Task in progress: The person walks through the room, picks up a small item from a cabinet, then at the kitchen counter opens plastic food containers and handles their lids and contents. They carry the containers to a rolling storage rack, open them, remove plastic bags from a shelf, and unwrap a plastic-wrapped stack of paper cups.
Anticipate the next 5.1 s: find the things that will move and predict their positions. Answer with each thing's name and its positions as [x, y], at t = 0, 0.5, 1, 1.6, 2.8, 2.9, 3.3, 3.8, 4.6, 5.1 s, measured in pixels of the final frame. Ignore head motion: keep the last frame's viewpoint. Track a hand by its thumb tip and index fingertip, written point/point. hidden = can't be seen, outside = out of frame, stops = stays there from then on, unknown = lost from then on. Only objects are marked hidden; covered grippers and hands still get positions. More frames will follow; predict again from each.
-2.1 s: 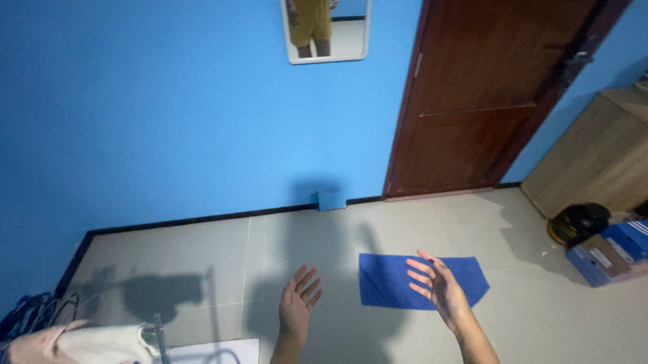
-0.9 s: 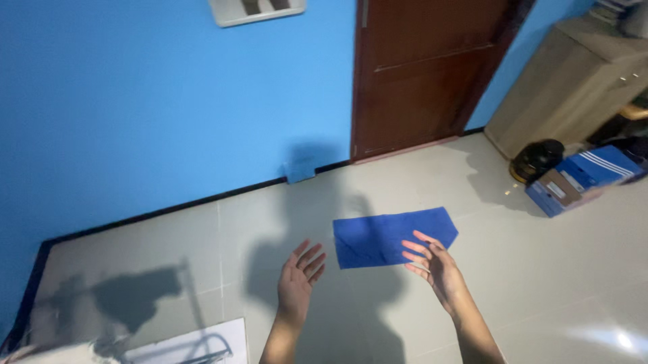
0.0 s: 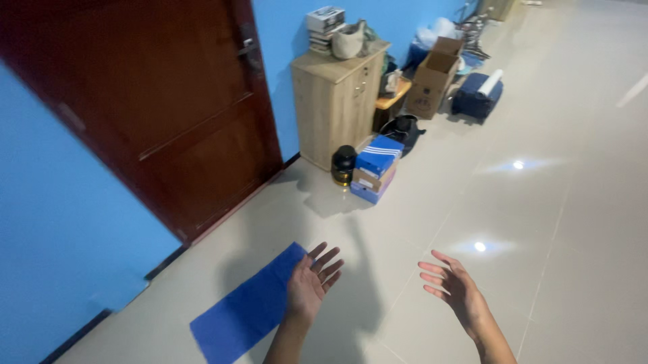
beige waist bag: [347, 41] [347, 41] [347, 41] [347, 41] [347, 41] [347, 41] [347, 41] [346, 49] [342, 53] [338, 60]
left hand: [304, 254]/[326, 243] [313, 163]/[328, 161] [382, 94]/[392, 97] [413, 65]/[417, 66] [417, 28]/[410, 26] [411, 21]/[403, 18] [377, 5]/outside [353, 16]/[349, 15] [364, 0]/outside [366, 3]/outside
right hand: [454, 262]/[432, 253] [426, 145]/[414, 149] [469, 97]/[460, 103] [485, 23]/[475, 30] [452, 0]/[445, 5] outside/[435, 2] outside [372, 0]/outside [373, 14]/[372, 12] [370, 11]/[369, 10]

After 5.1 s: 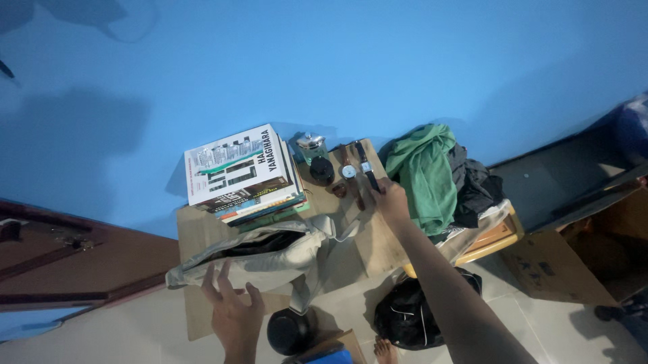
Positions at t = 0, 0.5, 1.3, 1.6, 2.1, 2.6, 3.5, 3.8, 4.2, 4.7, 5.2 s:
left hand: [249, 285]/[228, 262] [316, 278]/[316, 259] [387, 229]/[379, 235] [390, 231]/[383, 235] [403, 238]/[398, 233] outside/[638, 328] outside outside outside [616, 166]/[612, 166] [557, 178]/[556, 175]
right hand: [372, 190]/[376, 181] [380, 194]/[376, 174] [378, 187]/[371, 162] [382, 188]/[377, 164] [520, 287]/[530, 260] outside outside outside outside outside [630, 156]/[629, 154]

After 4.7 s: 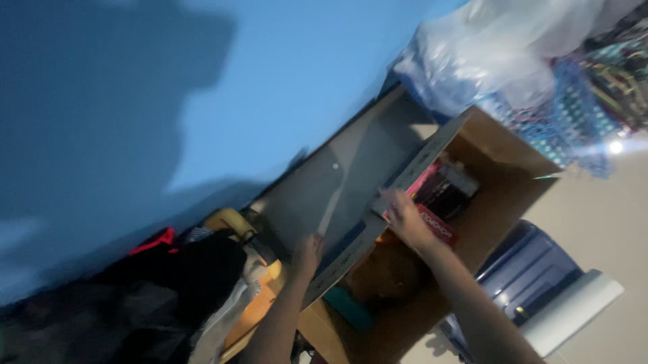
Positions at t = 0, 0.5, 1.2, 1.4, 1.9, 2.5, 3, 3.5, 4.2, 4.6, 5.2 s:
small silver coin: [335, 166] [335, 166] [340, 176] [341, 180] [346, 191] [278, 198] [151, 292] hidden hidden hidden outside
left hand: [321, 240]/[318, 239] [334, 194]/[335, 187] [337, 181]/[338, 175] [335, 185]/[336, 177] [342, 190]/[343, 184] [225, 217]/[237, 205] unknown
right hand: [390, 209]/[383, 190] [374, 178]/[374, 172] [376, 175]/[376, 159] [376, 174]/[377, 159] [383, 172]/[376, 169] [316, 186]/[288, 176] unknown

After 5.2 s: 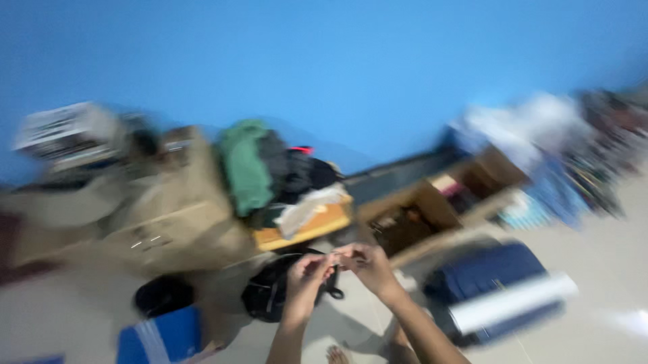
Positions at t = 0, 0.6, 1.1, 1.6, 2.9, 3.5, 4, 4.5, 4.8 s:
small silver coin: [335, 259] outside outside outside outside outside outside outside outside
left hand: [328, 258]/[331, 261] outside outside outside outside outside outside outside outside
right hand: [340, 260]/[336, 254] outside outside outside outside outside outside outside outside

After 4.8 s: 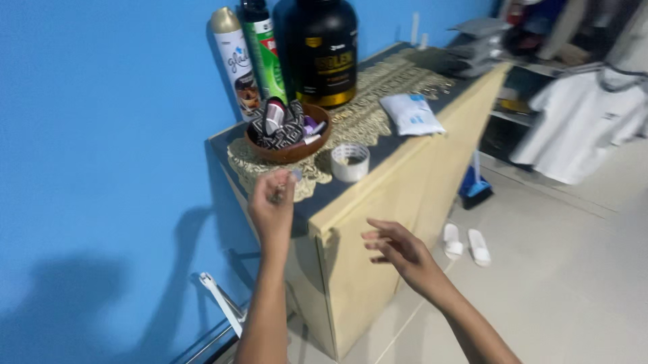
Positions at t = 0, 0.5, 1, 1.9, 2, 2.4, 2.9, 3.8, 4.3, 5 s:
left hand: [294, 177]/[288, 179] [294, 101]/[288, 93] [470, 149]/[471, 145] outside outside outside outside outside outside outside
right hand: [381, 242]/[372, 222] [360, 147]/[349, 132] [484, 120]/[472, 116] outside outside outside outside outside outside outside

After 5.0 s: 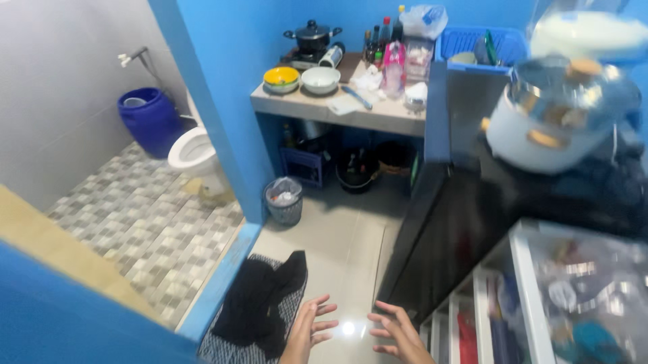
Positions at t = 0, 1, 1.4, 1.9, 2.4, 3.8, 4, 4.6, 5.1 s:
pink plastic food packet: [394, 67] [394, 67] [394, 67] [394, 67] [394, 67] [390, 64] [377, 55] [366, 36] [365, 23]
left hand: [312, 304]/[326, 297] [313, 128]/[325, 133] [314, 96]/[325, 103] [308, 73]/[318, 82] [341, 66]/[349, 74] [383, 68]/[387, 72] [368, 60]/[371, 63] [362, 33]/[356, 26] [380, 26]/[383, 26]
right hand: [382, 313]/[378, 305] [361, 123]/[356, 126] [352, 95]/[351, 98] [339, 79]/[341, 84] [372, 67]/[374, 73] [382, 62]/[386, 57] [373, 53]/[379, 45] [416, 58]/[416, 64] [411, 63]/[409, 68]

